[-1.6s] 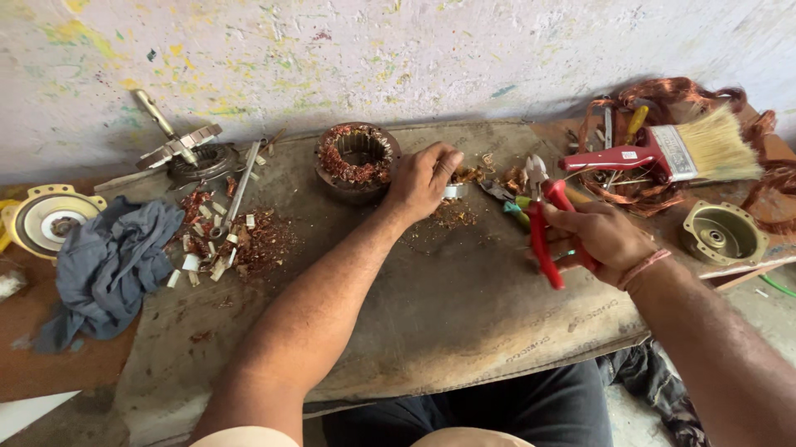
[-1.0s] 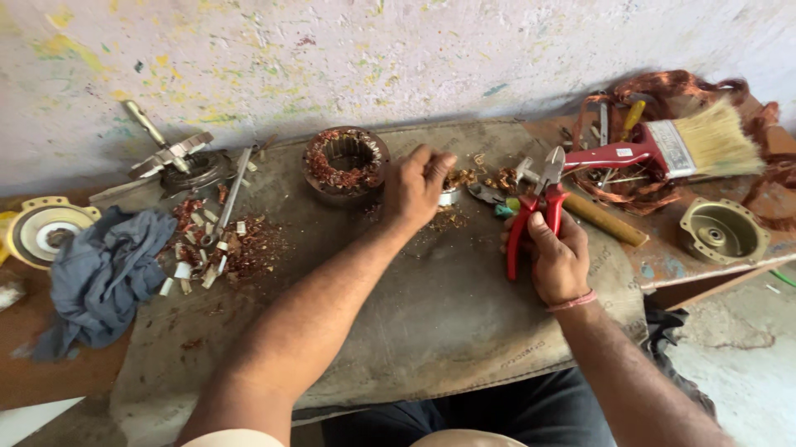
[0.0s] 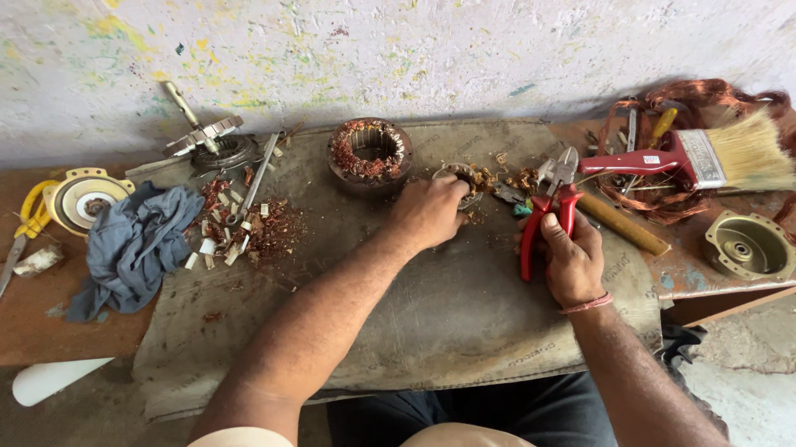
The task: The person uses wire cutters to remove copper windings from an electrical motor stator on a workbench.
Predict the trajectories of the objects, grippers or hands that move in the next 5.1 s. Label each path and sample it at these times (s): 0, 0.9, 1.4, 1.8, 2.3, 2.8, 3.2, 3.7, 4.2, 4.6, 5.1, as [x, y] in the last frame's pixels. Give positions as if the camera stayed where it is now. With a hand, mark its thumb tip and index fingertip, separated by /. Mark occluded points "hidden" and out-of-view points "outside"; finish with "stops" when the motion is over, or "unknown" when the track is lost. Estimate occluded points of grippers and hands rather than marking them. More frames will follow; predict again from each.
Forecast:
red-handled wire cutters: [553, 209] [558, 205] [560, 223] [534, 193] [526, 204] [537, 202] [535, 188] [566, 182] [536, 186] [523, 189] [523, 199]
small silver motor stator: [461, 187] [472, 186] [474, 159] [479, 161] [470, 167] [470, 174] [466, 173] [463, 158] [472, 161] [476, 169] [465, 169]
left hand: [466, 221]/[465, 192] [475, 205]/[464, 186] [490, 195]/[473, 176] [496, 202]/[476, 182] [505, 206]/[457, 116] [493, 207]/[468, 120] [485, 209]/[479, 142] [487, 185]/[479, 121] [472, 162]/[497, 130] [490, 185]/[472, 124] [486, 194]/[465, 118]
right hand: [548, 216]/[539, 203] [536, 230]/[575, 208] [566, 264]/[569, 224] [532, 232]/[540, 191] [511, 242]/[518, 206] [556, 225]/[533, 201] [551, 230]/[531, 203] [581, 211]/[579, 189] [559, 227]/[556, 209] [520, 226]/[527, 201] [530, 239]/[516, 229]

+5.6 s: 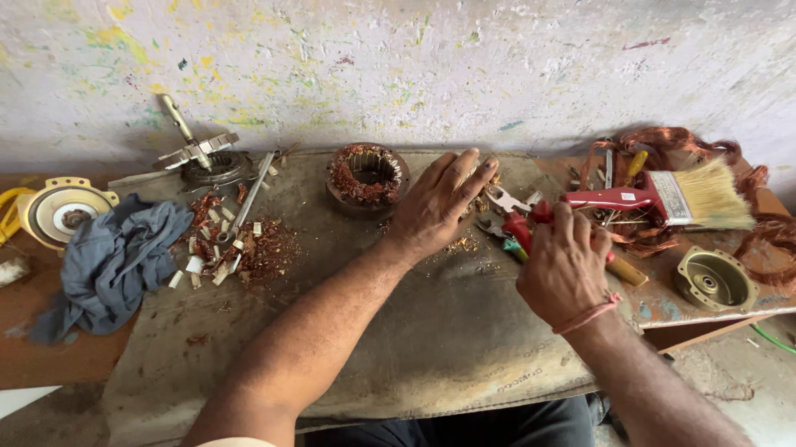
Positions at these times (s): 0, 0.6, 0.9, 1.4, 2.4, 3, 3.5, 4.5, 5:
red-handled wire cutters: [520, 216] [513, 230] [515, 233] [541, 199] [530, 208] [511, 203] [485, 210] [490, 219] [498, 217]
small silver motor stator: [468, 192] [466, 194] [468, 192] [440, 184] [446, 196] [444, 196] [450, 197] [458, 200] [450, 198]
left hand: [479, 210]/[492, 163] [482, 217]/[465, 148] [484, 230]/[474, 149] [457, 185]/[457, 175] [458, 183]/[459, 183] [457, 181]/[458, 179] [452, 176]/[458, 189] [457, 186]/[465, 187] [464, 188]/[464, 191]
right hand: [528, 237]/[541, 233] [510, 266]/[515, 249] [512, 266]/[516, 233] [551, 213]/[553, 200] [546, 219]/[550, 213] [523, 226]/[541, 214] [515, 235]/[514, 230] [493, 243]/[510, 234] [518, 241]/[524, 221]

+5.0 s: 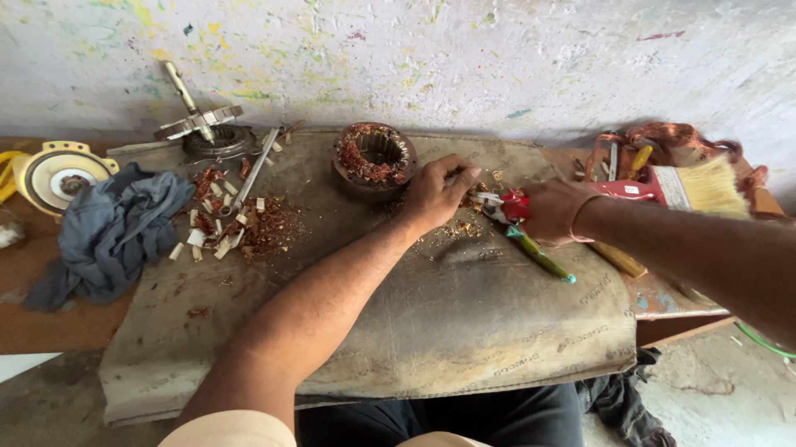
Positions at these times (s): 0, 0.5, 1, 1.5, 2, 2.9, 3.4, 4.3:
red-handled wire cutters: [509, 205] [516, 208] [531, 233] [529, 204] [518, 223] [497, 233] [500, 236] [575, 222]
small silver motor stator: [461, 184] [462, 181] [457, 167] [452, 159] [451, 164] [465, 164] [471, 171] [467, 175]
left hand: [477, 174]/[476, 177] [481, 175]/[477, 175] [468, 148]/[470, 159] [466, 149]/[468, 145] [458, 147]/[462, 149] [449, 133]/[461, 140] [470, 149]/[469, 148] [485, 160]/[473, 162]
right hand: [528, 229]/[534, 210] [543, 198]/[538, 178] [522, 260]/[537, 229] [519, 230]/[519, 184] [516, 256]/[518, 200] [525, 268]/[478, 247] [524, 256]/[494, 255] [581, 251]/[561, 242]

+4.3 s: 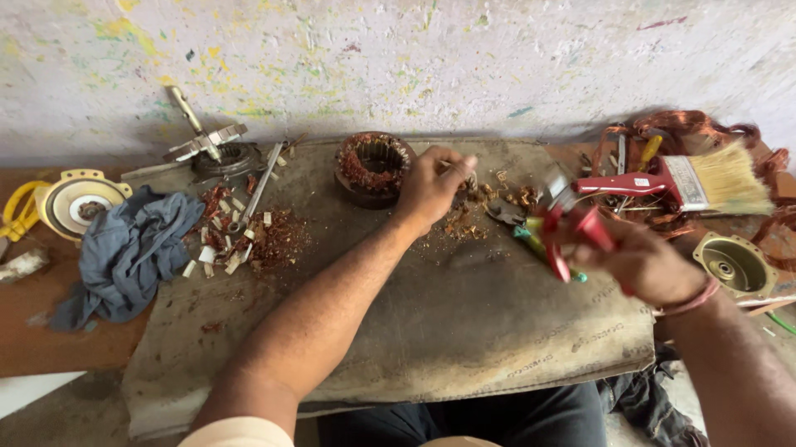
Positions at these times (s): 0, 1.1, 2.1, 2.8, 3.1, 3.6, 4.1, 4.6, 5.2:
red-handled wire cutters: [568, 220] [508, 109] [512, 136] [536, 117] [561, 108] [561, 172] [530, 218] [520, 225] [522, 220]
small silver motor stator: [459, 179] [461, 202] [472, 196] [458, 201] [461, 202] [468, 199] [467, 202] stops
left hand: [475, 163]/[465, 166] [456, 200]/[452, 185] [494, 192]/[495, 180] [452, 247]/[457, 166] [460, 234]/[454, 173] [477, 217]/[461, 183] [475, 231]/[458, 202] [475, 232]/[459, 202] [474, 243]/[465, 197]
right hand: [576, 249]/[556, 241] [510, 136]/[520, 142] [487, 164]/[492, 164] [520, 141]/[521, 135] [555, 133]/[548, 137] [564, 180]/[552, 176] [557, 242]/[544, 223] [549, 253]/[535, 224] [517, 239]/[517, 240]

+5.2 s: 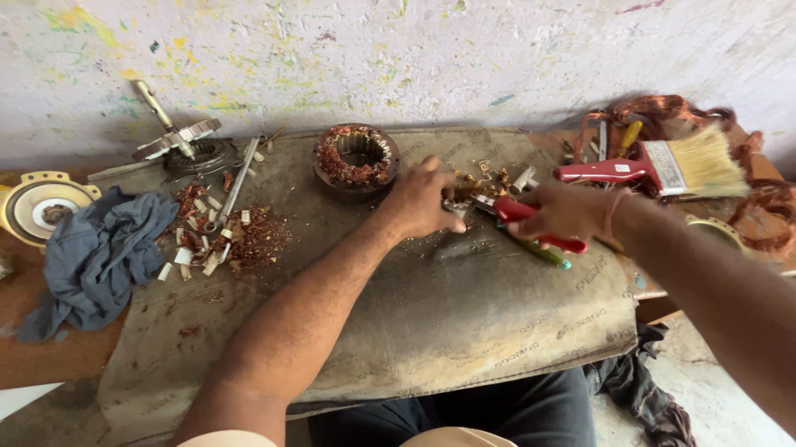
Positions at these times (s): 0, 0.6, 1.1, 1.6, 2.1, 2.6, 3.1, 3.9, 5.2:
left hand: [465, 236]/[455, 189] [466, 177]/[463, 163] [457, 170]/[460, 167] [463, 176]/[466, 166] [464, 176]/[465, 180] [465, 179]/[465, 181] [464, 177]/[463, 182] [463, 173]/[462, 174] [467, 179]/[462, 183]
right hand: [508, 231]/[508, 231] [515, 219]/[524, 211] [528, 238]/[517, 230] [513, 248]/[513, 221] [508, 245]/[515, 232] [516, 239]/[514, 213] [516, 233]/[528, 214] [520, 231]/[531, 191] [509, 236]/[510, 210]

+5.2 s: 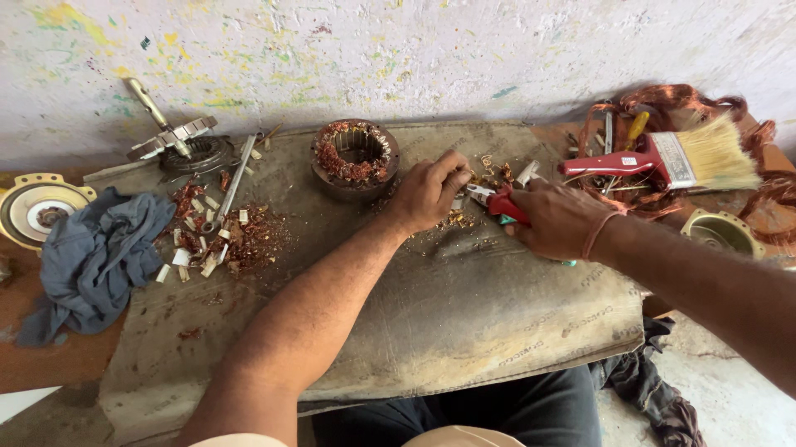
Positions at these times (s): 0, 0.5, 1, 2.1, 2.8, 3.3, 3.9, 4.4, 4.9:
right hand: [510, 232]/[511, 204] [504, 232]/[506, 211] [519, 220]/[526, 195] [486, 214]/[476, 213] [526, 218]/[517, 204] [526, 228]/[511, 208] [496, 243]/[514, 248] [514, 236]/[514, 227] [505, 231]/[516, 219]

